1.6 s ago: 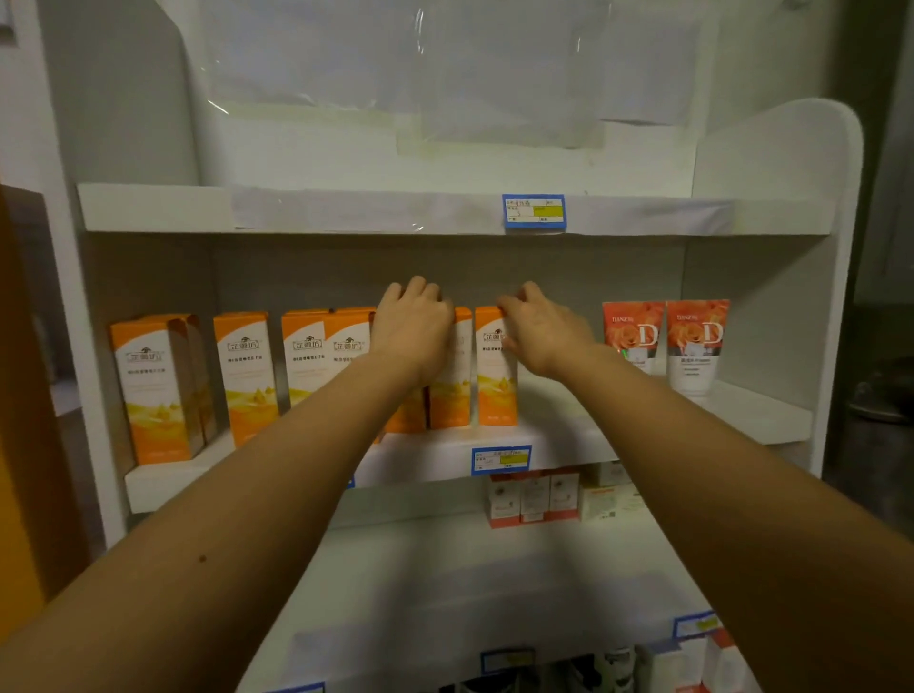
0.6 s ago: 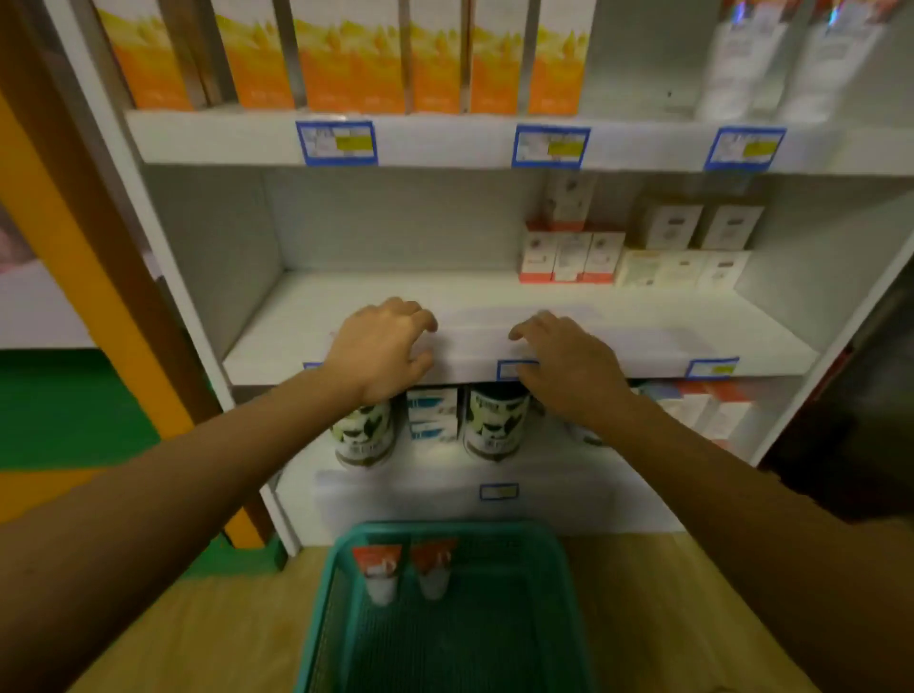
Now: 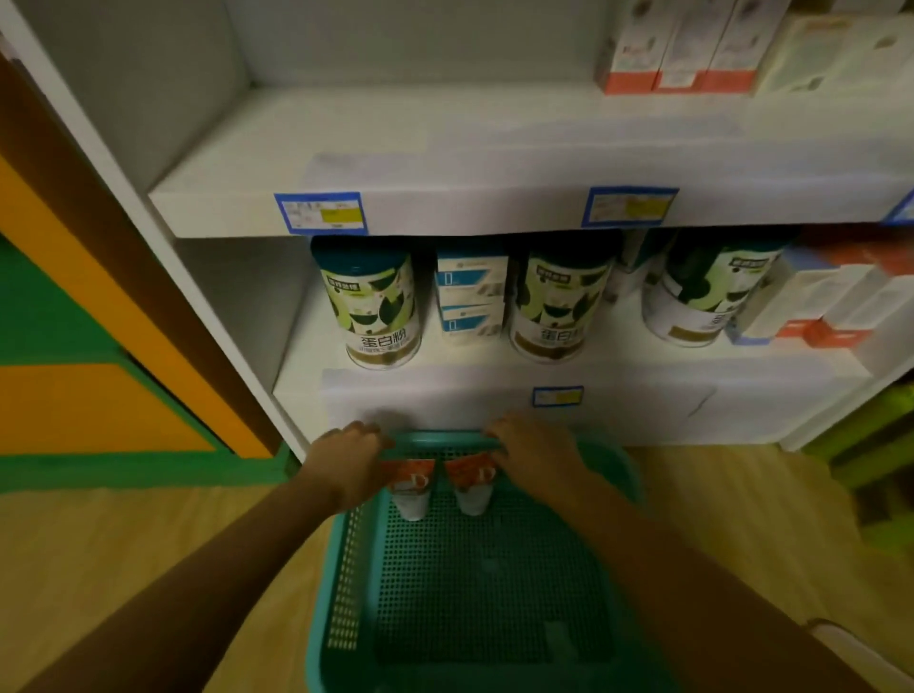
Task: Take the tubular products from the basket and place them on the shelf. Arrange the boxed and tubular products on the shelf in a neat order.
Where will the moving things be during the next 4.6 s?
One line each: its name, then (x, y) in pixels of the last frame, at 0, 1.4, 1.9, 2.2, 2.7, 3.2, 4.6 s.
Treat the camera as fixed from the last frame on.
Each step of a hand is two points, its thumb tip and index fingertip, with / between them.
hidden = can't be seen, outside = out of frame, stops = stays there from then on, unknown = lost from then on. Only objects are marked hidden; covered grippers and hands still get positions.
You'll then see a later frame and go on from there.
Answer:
orange and white tube: (411, 487) hidden hidden hidden outside hidden hidden

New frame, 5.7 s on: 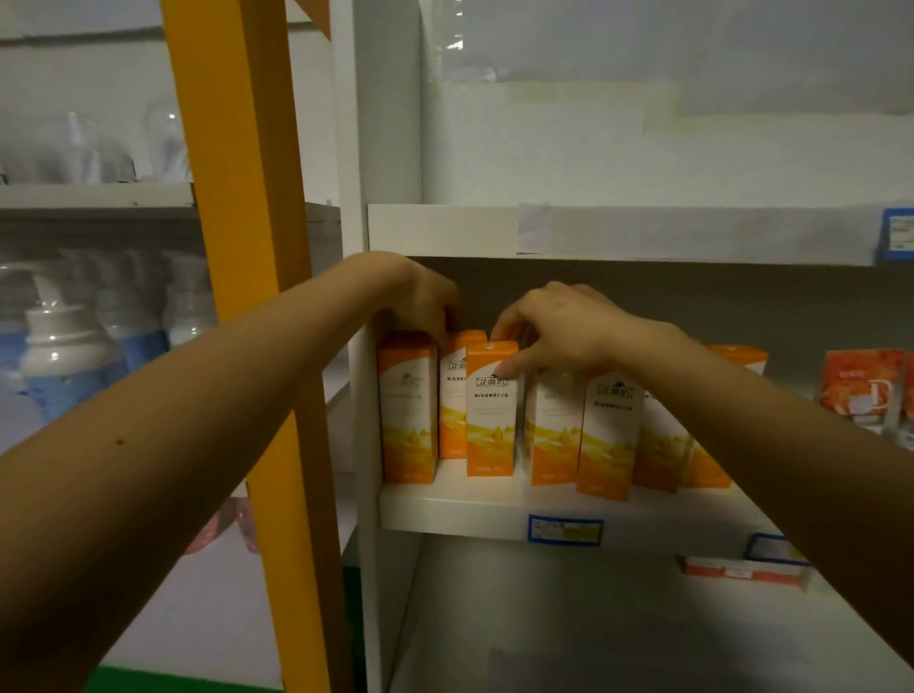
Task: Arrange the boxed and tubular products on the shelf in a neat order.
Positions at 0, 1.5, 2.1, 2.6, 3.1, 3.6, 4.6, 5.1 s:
orange and white box: (610, 432) (610, 432) (610, 432) (610, 432) (610, 424) (609, 423) (559, 415) (559, 415)
orange and white box: (491, 409) (460, 415) stops
orange and white box: (556, 424) (558, 417) (516, 411) stops
orange and white box: hidden (512, 395) (505, 334) hidden hidden hidden hidden hidden
orange and white box: hidden hidden hidden hidden (594, 344) (560, 399) hidden hidden
left hand: (451, 347)/(452, 333) (516, 337)/(513, 325) (500, 324)/(497, 315) (504, 312)/(525, 306) (601, 346)/(595, 341) (559, 344)/(559, 331) (592, 312)/(588, 315) (676, 342)/(677, 346)
right hand: (488, 369)/(486, 336) (557, 376)/(560, 344) (514, 362)/(509, 335) (545, 328)/(530, 308) (627, 377)/(612, 346) (621, 374)/(603, 343) (645, 310)/(627, 303) (686, 374)/(673, 339)

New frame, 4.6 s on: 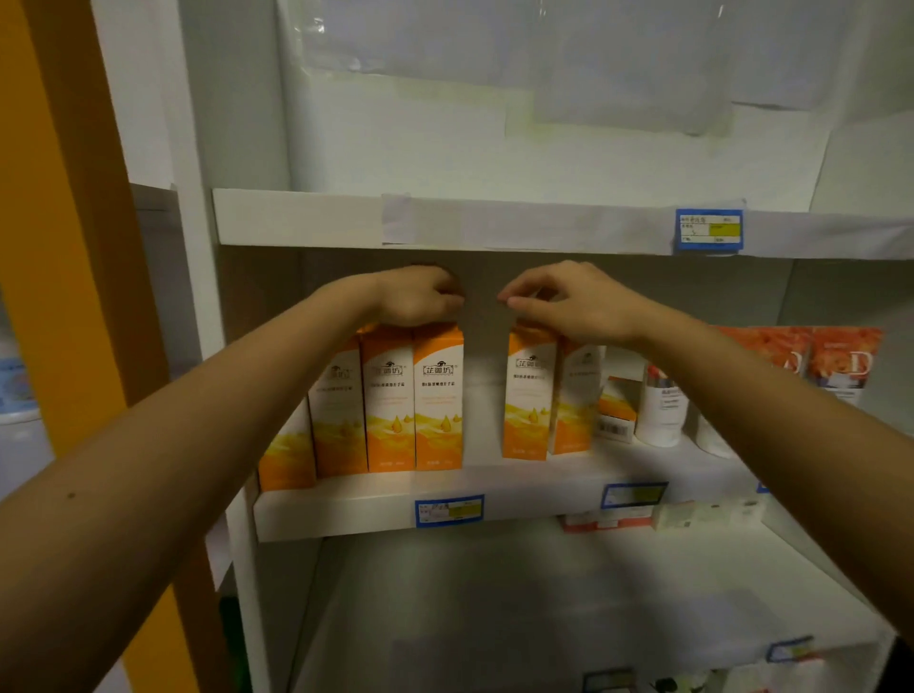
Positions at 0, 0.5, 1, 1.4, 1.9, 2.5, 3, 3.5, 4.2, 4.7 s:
orange and white box: (617, 409) (617, 409) (617, 409) (617, 409) (617, 409) (617, 409) (617, 409) (617, 409) (607, 416) (610, 379)
orange and white box: (576, 396) (576, 396) (576, 396) (576, 396) (576, 396) (576, 396) (577, 390) (535, 374) (518, 377) (518, 378)
orange and white box: (528, 394) (530, 394) (532, 394) (527, 394) (510, 390) (491, 392) (499, 392) stops
orange and white box: hidden hidden (524, 322) (481, 380) (473, 384) hidden hidden hidden hidden hidden
left hand: (463, 301)/(463, 304) (536, 325)/(540, 329) (529, 331)/(523, 310) (483, 331)/(469, 312) (483, 334)/(480, 323) (500, 309)/(491, 318) (605, 344)/(574, 351) (546, 330)/(528, 319) (522, 339)/(507, 329) (516, 335)/(505, 329)
right hand: (505, 296)/(493, 291) (545, 352)/(534, 322) (534, 354)/(537, 328) (531, 354)/(520, 328) (514, 342)/(502, 320) (506, 330)/(498, 311) (612, 301)/(600, 298) (591, 325)/(596, 327) (605, 393)/(601, 378) (571, 341)/(583, 320)

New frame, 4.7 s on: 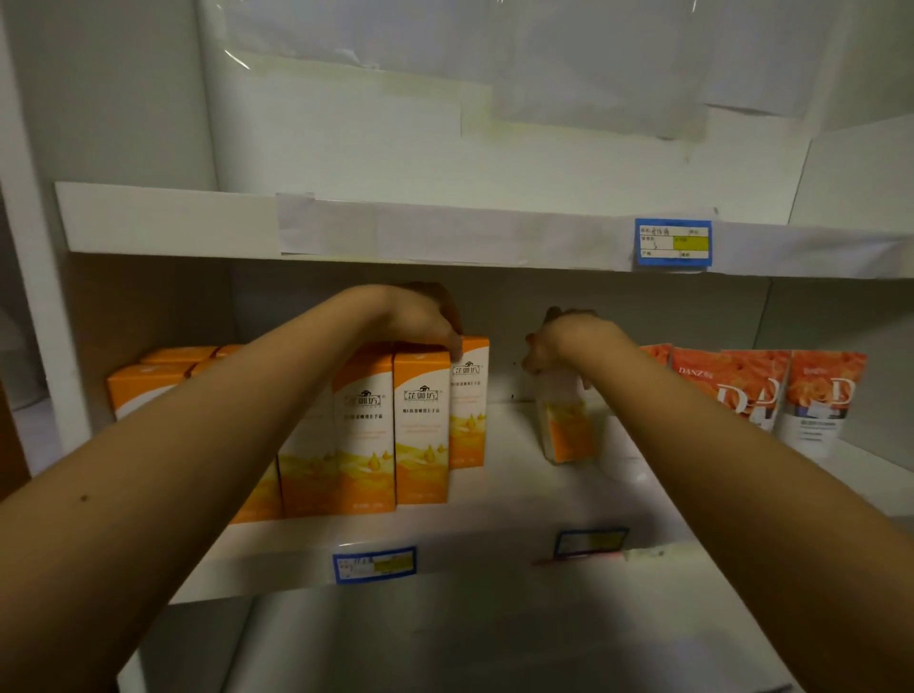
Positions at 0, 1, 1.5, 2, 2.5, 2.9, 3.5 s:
orange and white tube: (656, 360) (656, 360) (656, 360) (656, 360) (659, 420) (634, 424) (632, 424)
orange and white tube: (715, 386) (715, 386) (715, 386) (715, 386) (725, 427) (690, 422) (682, 423)
orange and white box: (567, 409) (480, 423) (476, 428) (482, 438) stops
orange and white box: (467, 404) (471, 346) (470, 346) hidden hidden hidden hidden
left hand: (462, 358)/(455, 348) (455, 345)/(463, 339) (469, 345)/(468, 344) (524, 324)/(500, 336) (639, 355)/(620, 352) (599, 350)/(588, 353) (598, 353)/(584, 352)
right hand: (528, 363)/(545, 338) (463, 387)/(496, 369) (484, 381)/(481, 361) (621, 331)/(603, 317) (713, 359)/(704, 349) (682, 352)/(674, 348) (676, 352)/(663, 348)

